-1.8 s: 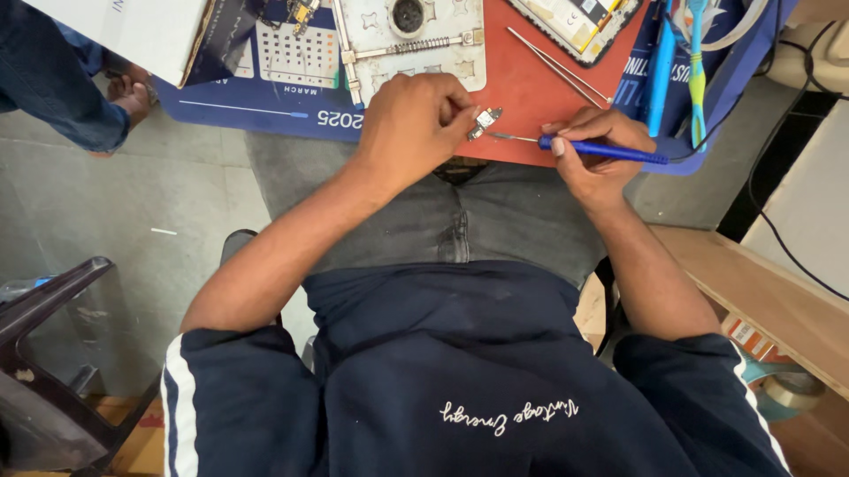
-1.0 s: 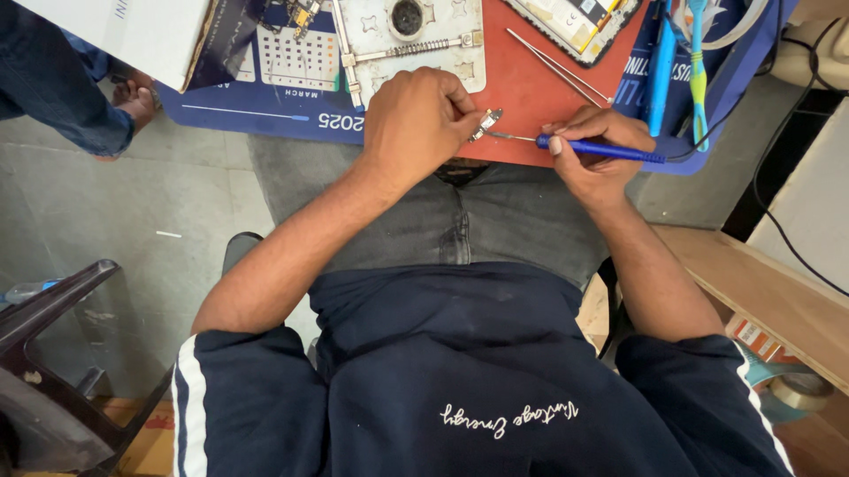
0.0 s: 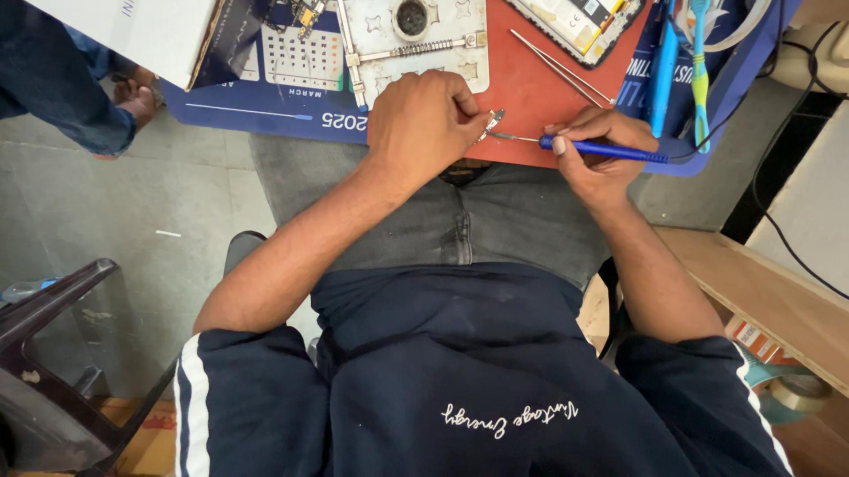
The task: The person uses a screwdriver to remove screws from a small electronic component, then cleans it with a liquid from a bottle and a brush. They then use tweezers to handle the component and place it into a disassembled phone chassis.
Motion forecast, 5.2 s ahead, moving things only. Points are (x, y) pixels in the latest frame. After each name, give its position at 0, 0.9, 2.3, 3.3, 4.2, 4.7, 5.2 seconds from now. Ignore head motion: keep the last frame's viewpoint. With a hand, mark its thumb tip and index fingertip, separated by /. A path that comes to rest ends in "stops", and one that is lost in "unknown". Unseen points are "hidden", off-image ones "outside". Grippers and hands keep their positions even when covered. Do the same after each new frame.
blue-handled soldering iron: (585, 147) (587, 148) (604, 141) (591, 144) stops
left hand: (495, 116)/(465, 119) (494, 118)/(468, 122) (485, 113)/(473, 114) (485, 125)/(496, 112) stops
right hand: (558, 130)/(569, 138) (560, 130)/(570, 138) (584, 121)/(592, 129) (563, 130)/(575, 135) stops

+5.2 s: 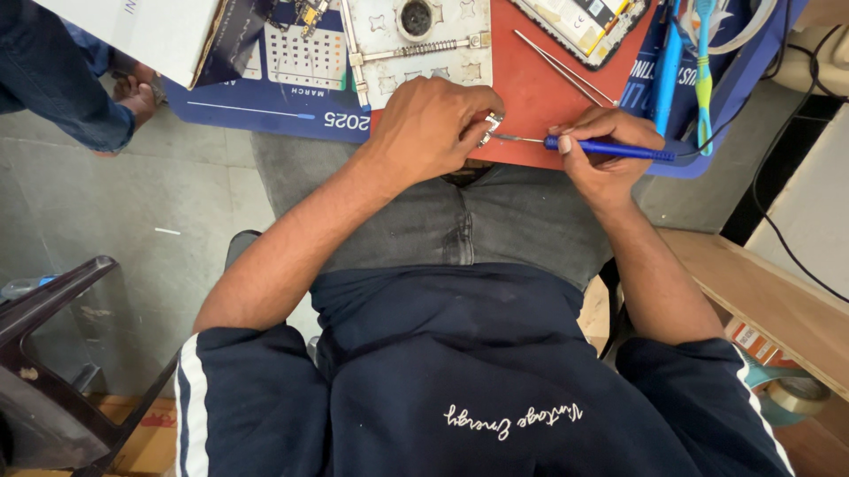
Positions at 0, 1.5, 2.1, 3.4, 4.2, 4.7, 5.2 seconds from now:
left hand: (486, 125)/(492, 112) (489, 125)/(494, 113) (489, 125)/(493, 114) (459, 125)/(455, 129) (460, 124)/(452, 133) (462, 124)/(452, 135) (467, 127)/(456, 136)
right hand: (563, 129)/(573, 137) (564, 131)/(577, 137) (565, 130)/(578, 138) (580, 127)/(591, 129) (567, 125)/(580, 126) stops

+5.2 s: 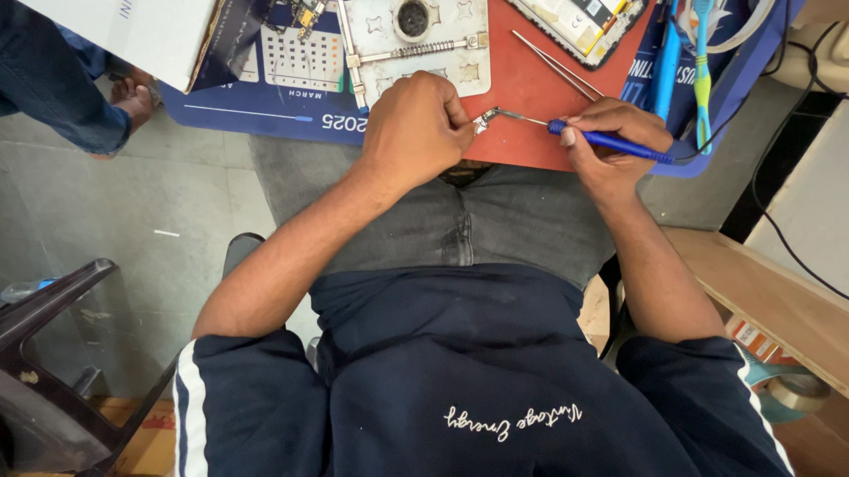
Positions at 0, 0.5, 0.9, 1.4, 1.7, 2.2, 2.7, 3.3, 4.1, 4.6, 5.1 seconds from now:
blue-handled soldering iron: (590, 136) (590, 137) (590, 138) (593, 138) (591, 138) (592, 140) (591, 137) (591, 137) (623, 124) (610, 130) (613, 140)
left hand: (464, 127)/(453, 136) (466, 129)/(453, 136) (469, 129)/(452, 137) (462, 127)/(451, 134) (462, 126)/(451, 133) (460, 127)/(453, 137) (461, 125)/(450, 134) (462, 124)/(451, 134) (466, 131)/(459, 130) (475, 143)/(465, 127) (476, 133)/(475, 126)
right hand: (566, 121)/(578, 123) (566, 120)/(578, 123) (565, 122)/(577, 124) (569, 121)/(579, 125) (567, 123)/(578, 124) (567, 124)/(579, 126) (565, 123)/(577, 125) (567, 123)/(579, 125) (605, 112)/(613, 111) (583, 114)/(601, 110) (590, 117)/(606, 120)

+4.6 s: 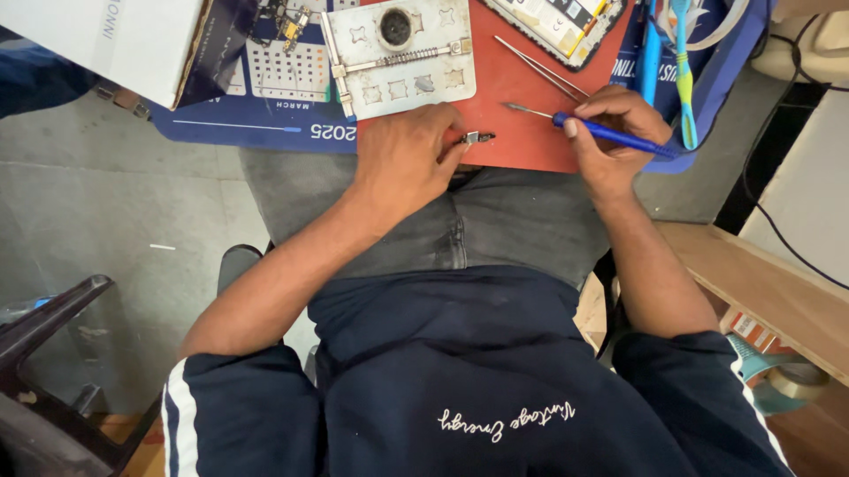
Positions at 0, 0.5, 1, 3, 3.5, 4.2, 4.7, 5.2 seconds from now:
small circuit board with metal port: (474, 138) (474, 131) (468, 133) (417, 156) (415, 147) (500, 165) (597, 273) (579, 297)
blue-handled soldering iron: (596, 130) (599, 140) (585, 150) hidden hidden hidden hidden hidden
left hand: (464, 147)/(453, 131) (464, 137)/(462, 130) (458, 130)/(458, 128) (400, 164)/(403, 144) (399, 153)/(402, 133) (464, 168)/(478, 149) (564, 268)/(597, 271) (550, 302)/(571, 299)
right hand: (569, 115)/(587, 111) (576, 118)/(592, 120) (552, 143)/(566, 135) unknown

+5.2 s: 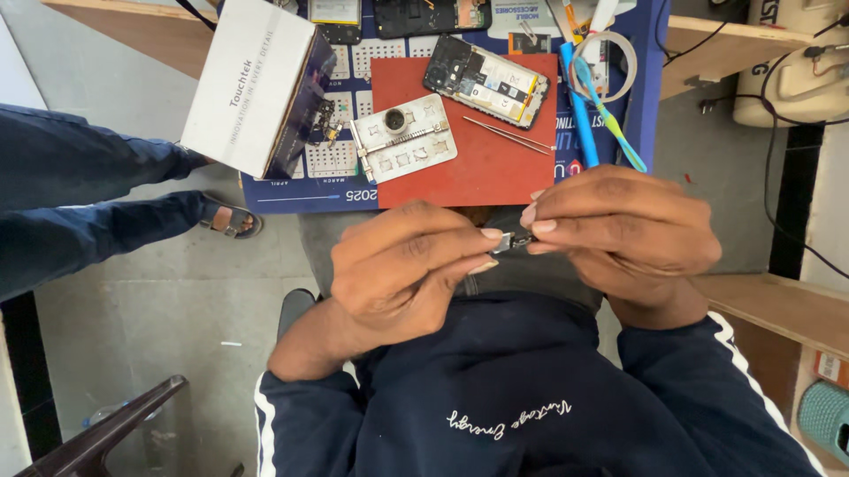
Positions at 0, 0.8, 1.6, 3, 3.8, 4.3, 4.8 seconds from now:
small circuit board with metal port: (507, 242) (518, 259) (519, 259) (523, 266) (183, 216) (94, 154) (182, 111)
left hand: (489, 250)/(487, 230) (506, 274)/(498, 254) (505, 270)/(497, 246) (484, 276)/(504, 263) (209, 203)/(141, 217) (107, 150)/(30, 154) (188, 128)/(133, 116)
right hand: (531, 233)/(543, 219) (531, 247)/(551, 232) (537, 261)/(583, 247) (570, 283)/(578, 259) (458, 35)/outside unknown

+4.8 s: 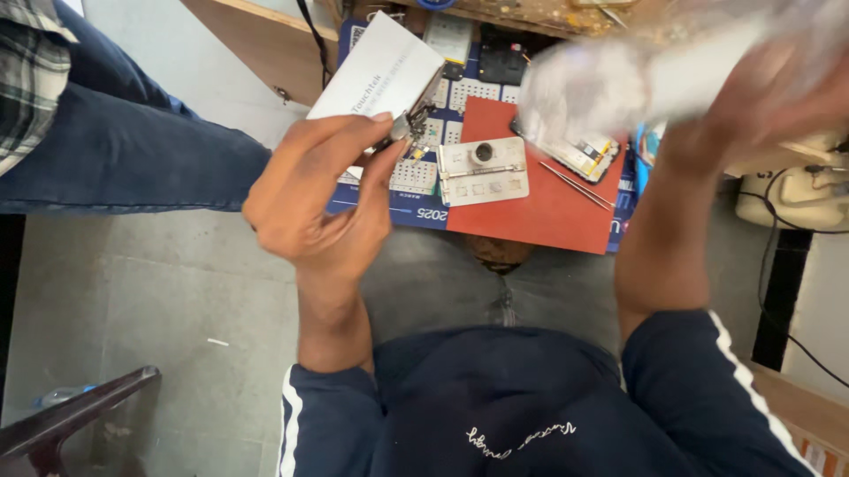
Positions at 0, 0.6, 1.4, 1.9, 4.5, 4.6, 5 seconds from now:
small circuit board with metal port: (403, 125) (489, 125) (476, 124) (487, 123) (323, 110) (357, 116) (537, 222)
clear plastic bottle with white cap: (650, 77) (524, 209) (519, 208) (519, 210) hidden hidden hidden
left hand: (392, 138)/(376, 122) (477, 137)/(477, 123) (468, 125)/(460, 122) (472, 137)/(476, 112) (332, 122)/(307, 112) (361, 131)/(342, 119) (525, 230)/(528, 222)
right hand: (741, 40)/outside (488, 199)/(547, 132) (484, 195)/(542, 139) (484, 199)/(541, 140) unknown

